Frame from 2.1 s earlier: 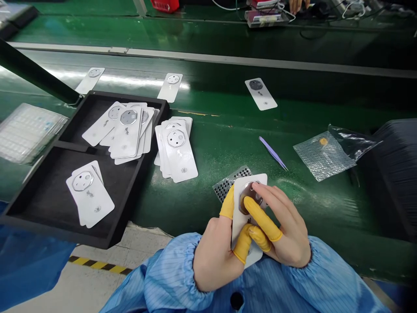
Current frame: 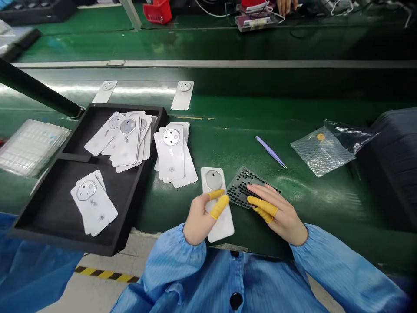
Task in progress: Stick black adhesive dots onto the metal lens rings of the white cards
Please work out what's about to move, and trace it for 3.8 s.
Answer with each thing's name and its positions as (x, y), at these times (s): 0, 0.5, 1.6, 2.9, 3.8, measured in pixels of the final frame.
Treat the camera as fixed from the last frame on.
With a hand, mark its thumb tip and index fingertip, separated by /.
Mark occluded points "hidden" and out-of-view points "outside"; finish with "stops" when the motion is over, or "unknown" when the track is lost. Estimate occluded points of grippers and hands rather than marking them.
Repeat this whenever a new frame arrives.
white card with metal lens ring: (217, 203) (239, 210) (219, 207) (194, 193) (235, 220)
clear sheet of black adhesive dots: (251, 189) (253, 187) (246, 178) (249, 190) (249, 182)
left hand: (228, 196)/(226, 194) (248, 204)/(245, 211) (224, 214)/(202, 182) (203, 196)/(196, 175) (245, 206)/(244, 203)
right hand: (258, 209)/(247, 199) (250, 203)/(244, 198) (245, 200)/(241, 191) (245, 207)/(240, 189) (251, 211)/(245, 204)

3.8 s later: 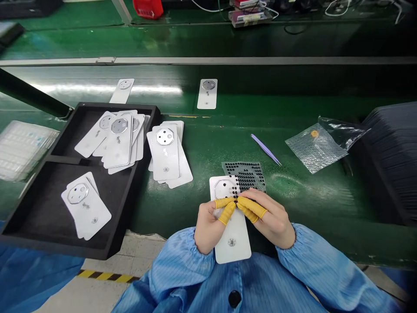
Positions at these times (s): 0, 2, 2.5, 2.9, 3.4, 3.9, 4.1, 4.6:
white card with metal lens ring: (229, 219) (236, 224) (234, 224) (233, 227) (202, 205) (168, 154) stops
white card with metal lens ring: (207, 93) (207, 93) (207, 93) (207, 93) (207, 93) (241, 88) (241, 88) (183, 173)
left hand: (239, 204)/(240, 201) (243, 231)/(231, 192) (246, 235)/(231, 192) (238, 223)/(220, 178) (199, 172)/(205, 175) (153, 140)/(136, 124) (151, 142)/(136, 126) (188, 160)/(157, 137)
right hand: (246, 209)/(240, 202) (241, 235)/(230, 204) (242, 234)/(230, 204) (253, 223)/(249, 192) (235, 190)/(231, 164) (233, 97)/(240, 92) (239, 85)/(246, 84) (223, 195)/(222, 168)

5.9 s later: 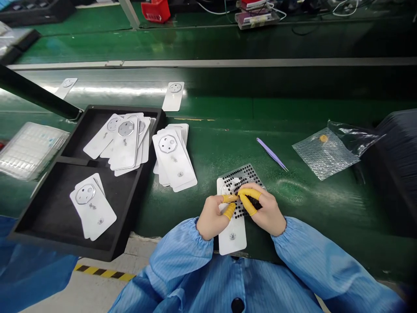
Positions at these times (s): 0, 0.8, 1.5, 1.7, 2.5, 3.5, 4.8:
white card with metal lens ring: (231, 215) (202, 232) (213, 224) (218, 221) hidden (216, 216) (236, 234)
clear sheet of black adhesive dots: (242, 188) (235, 178) (235, 178) (235, 178) (235, 178) (235, 178) (242, 196)
left hand: (237, 206)/(240, 199) (238, 231)/(224, 190) (243, 230)/(226, 189) (243, 229)/(228, 189) (244, 223)/(234, 188) (217, 204)/(214, 195) (238, 211)/(241, 209)
right hand: (243, 197)/(239, 194) (252, 225)/(239, 218) (246, 241)/(240, 212) (245, 235)/(239, 209) (258, 225)/(266, 198) (244, 224)/(247, 200) (246, 211)/(236, 203)

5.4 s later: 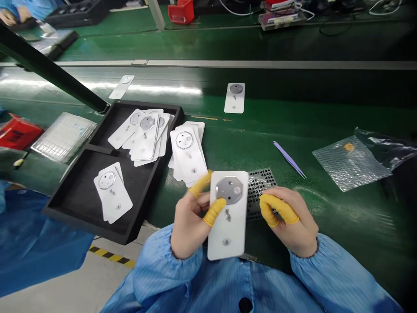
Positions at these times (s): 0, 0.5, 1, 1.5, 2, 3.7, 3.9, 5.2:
white card with metal lens ring: (228, 215) (255, 222) (256, 222) (258, 230) (261, 218) (248, 217) (248, 219) (188, 155)
white card with metal lens ring: (235, 97) (235, 97) (235, 97) (235, 97) (235, 97) (235, 97) (235, 97) (283, 98)
left hand: (224, 200)/(208, 171) (253, 222)/(258, 196) (253, 223)/(259, 201) (255, 225)/(260, 215) (259, 207)/(259, 198) (249, 208)/(249, 212) (247, 205)/(248, 208) (198, 173)/(192, 156)
right hand: (264, 205)/(261, 195) (272, 226)/(259, 212) (265, 238)/(257, 213) (258, 242)/(255, 212) (267, 213)/(286, 185) (255, 218)/(256, 186) (256, 209)/(262, 178) (280, 105)/(291, 99)

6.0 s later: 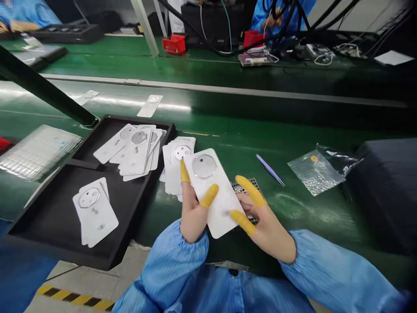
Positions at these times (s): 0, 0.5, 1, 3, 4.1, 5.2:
white card with metal lens ring: (214, 192) (233, 221) (239, 223) (245, 225) (247, 220) (246, 217)
clear sheet of black adhesive dots: (248, 196) (248, 200) (250, 209) (249, 187) stops
left hand: (213, 183)/(184, 161) (238, 213)/(236, 210) (243, 214)/(241, 209) (250, 237)/(249, 218) (251, 233)/(249, 215) (249, 242)/(250, 227)
right hand: (232, 207)/(232, 176) (256, 224)/(250, 210) (250, 215)/(242, 207) (259, 231)/(254, 216) (248, 236)/(246, 213) (243, 252)/(256, 216)

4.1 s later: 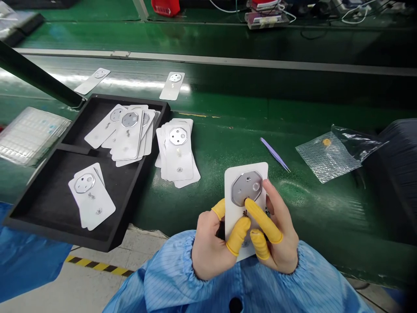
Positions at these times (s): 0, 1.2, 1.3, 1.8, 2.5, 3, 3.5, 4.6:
white card with metal lens ring: (246, 211) (246, 208) (242, 206) (245, 219) (244, 217) (242, 219) (215, 207) (217, 196)
purple tweezers: (275, 154) (275, 154) (275, 154) (275, 154) (275, 154) (275, 154) (273, 150) (231, 193)
left hand: (250, 223)/(250, 204) (248, 232)/(249, 217) (244, 229)/(249, 218) (250, 222)/(250, 205) (246, 210)/(246, 221) (247, 210)/(232, 231) (228, 198)/(224, 179) (205, 210)/(207, 215)
right hand: (247, 225)/(246, 202) (242, 241)/(257, 207) (243, 240)/(256, 206) (266, 224)/(291, 195) (264, 218)/(281, 191) (261, 217)/(277, 190) (275, 157)/(277, 147) (240, 202)/(229, 193)

